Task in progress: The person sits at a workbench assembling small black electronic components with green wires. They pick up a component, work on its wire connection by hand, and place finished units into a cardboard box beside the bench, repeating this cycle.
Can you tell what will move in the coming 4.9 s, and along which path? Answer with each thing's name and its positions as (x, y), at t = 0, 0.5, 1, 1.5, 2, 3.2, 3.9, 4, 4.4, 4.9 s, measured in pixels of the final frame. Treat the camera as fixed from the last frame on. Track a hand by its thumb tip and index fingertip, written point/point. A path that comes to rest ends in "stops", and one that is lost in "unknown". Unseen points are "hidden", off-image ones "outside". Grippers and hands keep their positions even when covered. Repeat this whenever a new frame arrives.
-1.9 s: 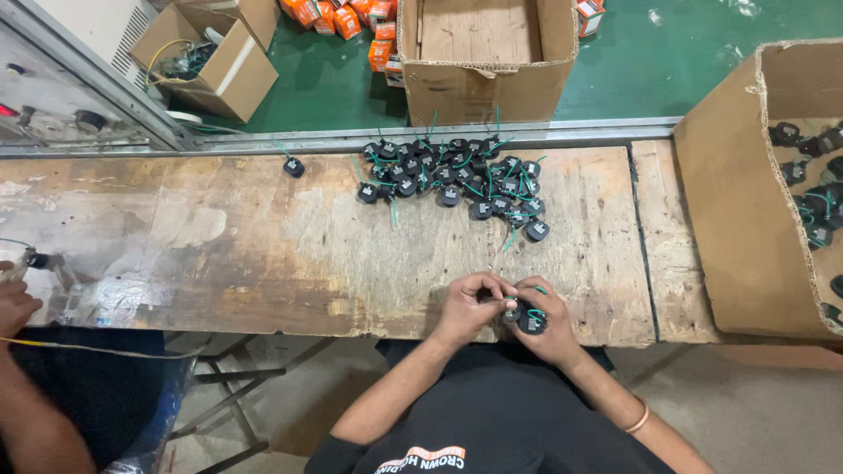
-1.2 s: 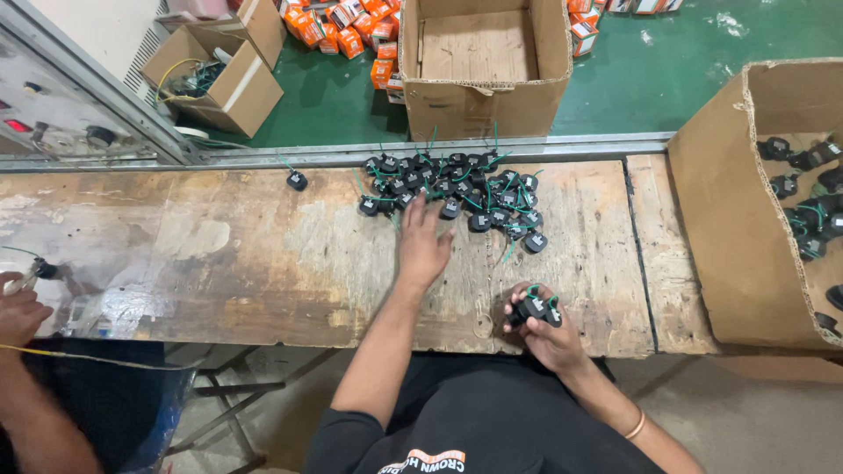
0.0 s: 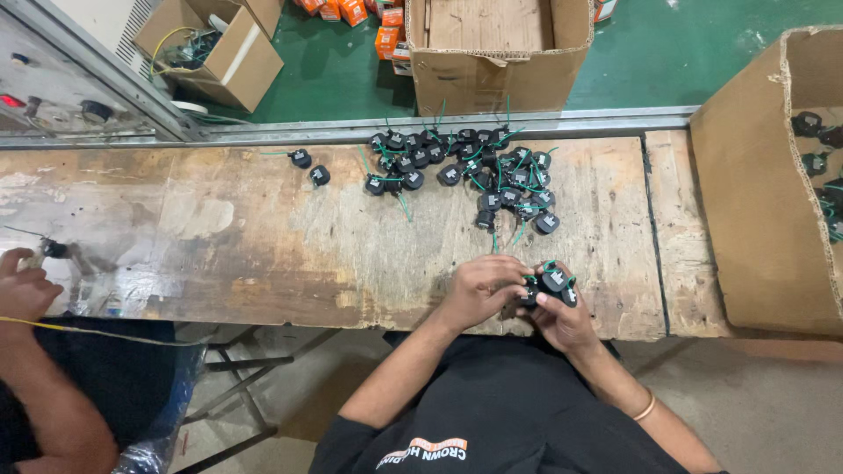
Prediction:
bunch of black components with green wires: (551, 284) (547, 285) outside hidden hidden hidden hidden hidden hidden hidden
black component with green wire: (485, 219) (485, 219) (485, 219) (485, 219) (485, 219) (480, 216) (475, 256) (484, 266) (533, 320) (530, 325)
left hand: (521, 290)/(519, 281) (508, 288)/(504, 271) (497, 263)/(494, 252) (498, 269)/(497, 261) (496, 257)/(495, 251) (506, 256)/(494, 240) (487, 268)/(478, 239) (491, 273)/(489, 252) (533, 319)/(536, 310) (438, 272)/(434, 263)
right hand: (540, 298)/(541, 270) (541, 300)/(539, 273) (778, 298)/(839, 282) (766, 444)/(775, 369) (803, 452)/(761, 373) (531, 365)/(528, 358) (520, 326)/(522, 289) (518, 326)/(525, 281) (520, 327)/(520, 316) (510, 337)/(513, 318)

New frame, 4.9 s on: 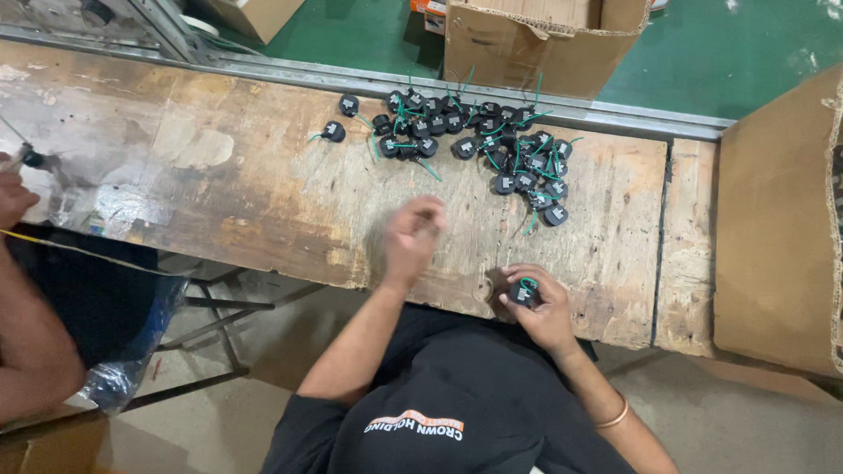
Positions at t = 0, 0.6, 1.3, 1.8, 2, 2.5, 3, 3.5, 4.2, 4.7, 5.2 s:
black component with green wire: (333, 132) (374, 180) (507, 279) hidden hidden hidden hidden hidden hidden hidden hidden
black component with green wire: (348, 105) (348, 105) (348, 105) (343, 102) (382, 129) (533, 281) (523, 283) hidden hidden hidden hidden
bunch of black components with green wires: hidden hidden hidden (530, 276) (539, 273) (533, 282) (529, 282) (531, 291) (547, 269) (538, 280) (532, 282)
black component with green wire: (389, 146) (389, 146) (389, 146) (389, 146) (389, 146) (389, 146) (389, 146) (402, 131) (446, 166) (532, 266) (522, 273)
left hand: (443, 220)/(440, 211) (362, 160)/(363, 148) (516, 270)/(501, 260) (352, 102)/(354, 89) (368, 122)/(372, 103) (541, 261)/(543, 244) (538, 280)/(518, 268) (410, 123)/(403, 105) (445, 146)/(449, 136) (531, 246)/(546, 241) (518, 264)/(508, 249)
right hand: (502, 299)/(509, 280) (504, 300)/(516, 257) (503, 294)/(506, 268) (515, 285)/(520, 251) (518, 276)/(519, 251) (515, 291)/(523, 265) (508, 291)/(516, 271) (504, 295)/(519, 283) (536, 274)/(528, 253) (513, 284)/(529, 253) (512, 287)/(522, 261)

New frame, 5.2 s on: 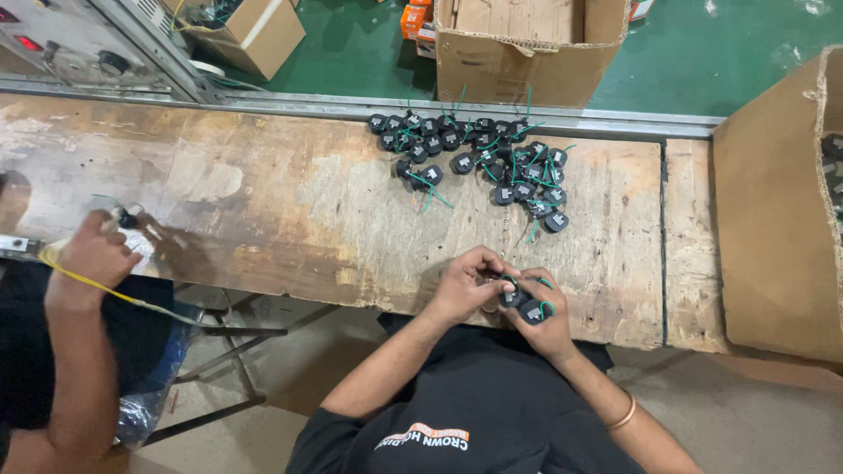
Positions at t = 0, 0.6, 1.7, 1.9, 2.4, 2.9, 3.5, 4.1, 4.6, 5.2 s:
bunch of black components with green wires: (523, 303) (528, 291) (530, 297) (539, 289) (540, 282) (543, 295) (549, 281) (553, 281) (542, 280) (533, 280)
black component with green wire: (403, 167) (403, 167) (403, 167) (409, 168) (495, 276) (514, 301) hidden hidden hidden hidden
black component with green wire: (418, 182) (418, 182) (418, 182) (418, 182) (418, 182) (418, 182) (425, 176) (531, 282) (519, 285) hidden
left hand: (509, 286)/(497, 272) (431, 198)/(437, 183) (492, 256)/(483, 239) (401, 181)/(417, 158) (488, 251)/(496, 247) (521, 294)/(512, 283) (428, 193)/(425, 174) (523, 276)/(533, 270) (516, 278)/(506, 270) (458, 192)/(450, 169)
right hand: (504, 309)/(512, 283) (510, 302)/(509, 274) (504, 310)/(513, 284) (538, 302)/(528, 272) (543, 295)/(535, 263) (527, 303)/(533, 283) (564, 287)/(548, 268) (539, 292)/(548, 257) (527, 298)/(545, 267) (539, 292)/(540, 247)

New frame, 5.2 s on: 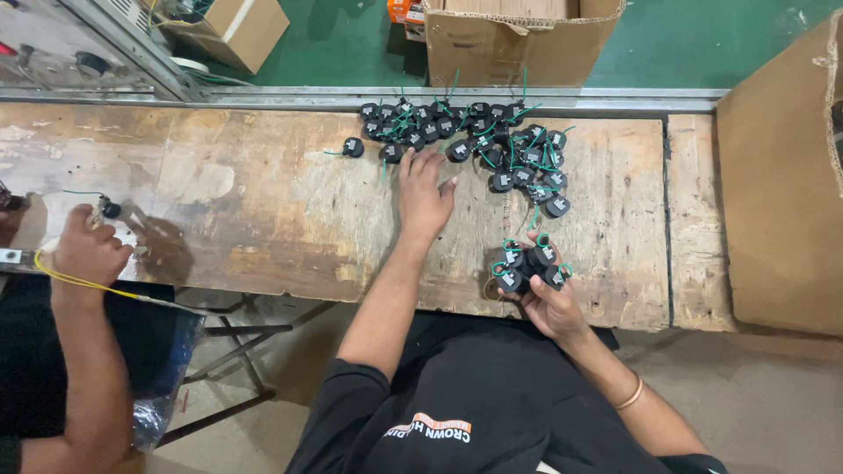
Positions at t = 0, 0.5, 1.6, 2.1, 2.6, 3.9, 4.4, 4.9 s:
bunch of black components with green wires: (528, 267) (531, 280) (539, 290) (559, 278) hidden hidden hidden hidden
black component with green wire: (425, 163) (522, 269) (526, 288) hidden hidden hidden hidden hidden
black component with green wire: hidden hidden hidden hidden hidden (500, 275) (504, 285) (520, 279)
left hand: (449, 181)/(440, 158) (524, 260)/(528, 249) (526, 297)/(530, 291) (461, 246)/(457, 240) (459, 241)/(444, 222) (482, 260)/(488, 253) (501, 280)/(493, 271) (354, 226)/(374, 214)
right hand: (534, 279)/(534, 233) (524, 293)/(526, 247) (533, 309)/(523, 263) (566, 293)/(568, 244) outside (496, 292)/(499, 263) (495, 293)/(496, 276) (505, 288)/(508, 261)

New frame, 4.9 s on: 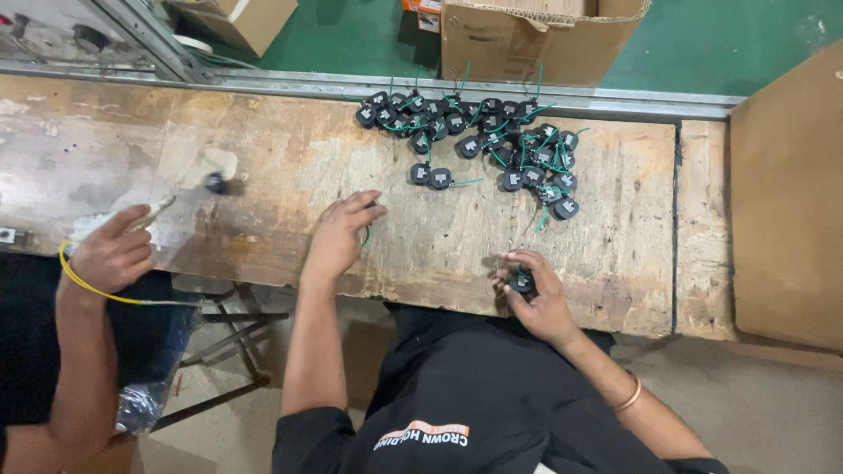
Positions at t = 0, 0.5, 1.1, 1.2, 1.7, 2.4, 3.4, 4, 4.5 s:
black component with green wire: (360, 217) (509, 277) (516, 289) (520, 286) (524, 280) hidden hidden hidden hidden
black component with green wire: hidden (419, 190) (419, 190) (419, 190) (419, 190) (508, 287) hidden hidden hidden
bunch of black components with green wires: hidden hidden hidden hidden hidden (514, 290) (518, 302) (538, 284) (534, 286)
black component with green wire: hidden hidden hidden hidden hidden hidden (417, 148) (408, 196) (521, 277)
left hand: (359, 221)/(379, 210) (518, 287)/(499, 248) (492, 283)/(502, 272) (500, 285)/(497, 275) (413, 208)/(402, 191) (508, 261)/(506, 248) (405, 177)/(414, 159) (409, 189)/(411, 180) (513, 282)/(509, 269)
right hand: (506, 288)/(511, 262) (508, 293)/(521, 254) (508, 296)/(508, 273) (508, 293)/(507, 270) (504, 288)/(510, 263) (502, 303)/(508, 267) (488, 305)/(504, 294) (510, 289)/(514, 265) (506, 296)/(516, 271)

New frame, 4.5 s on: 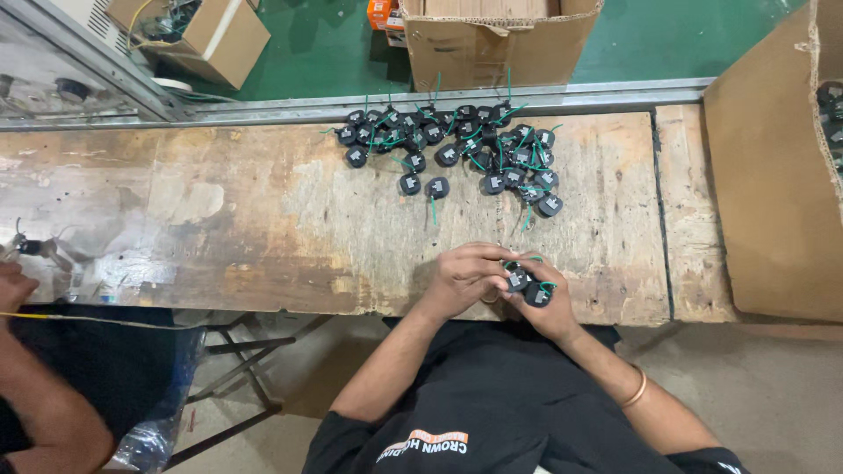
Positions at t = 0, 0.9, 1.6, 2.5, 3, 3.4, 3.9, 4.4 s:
bunch of black components with green wires: (529, 286) (516, 296) (551, 263) (540, 270) (534, 276) (548, 255) (548, 255) (543, 264)
black component with green wire: (516, 278) (495, 286) hidden hidden hidden hidden hidden hidden
black component with green wire: (410, 183) (410, 183) (417, 208) (519, 282) (511, 283) hidden hidden hidden
black component with green wire: (437, 187) (437, 187) (437, 187) (437, 187) (437, 187) (437, 187) (434, 218) (525, 276)
left hand: (507, 283)/(502, 271) (514, 287)/(496, 273) (425, 208)/(414, 195) (524, 258)/(525, 249) (515, 270)/(500, 261) (444, 209)/(434, 181) (434, 214)/(438, 203) (513, 271)/(517, 262)
right hand: (505, 298)/(511, 272) (499, 304)/(502, 279) (555, 273)/(547, 246) (533, 282)/(525, 246) (520, 291)/(523, 261) (562, 263)/(548, 238) (561, 263)/(549, 235) (541, 279)/(542, 245)

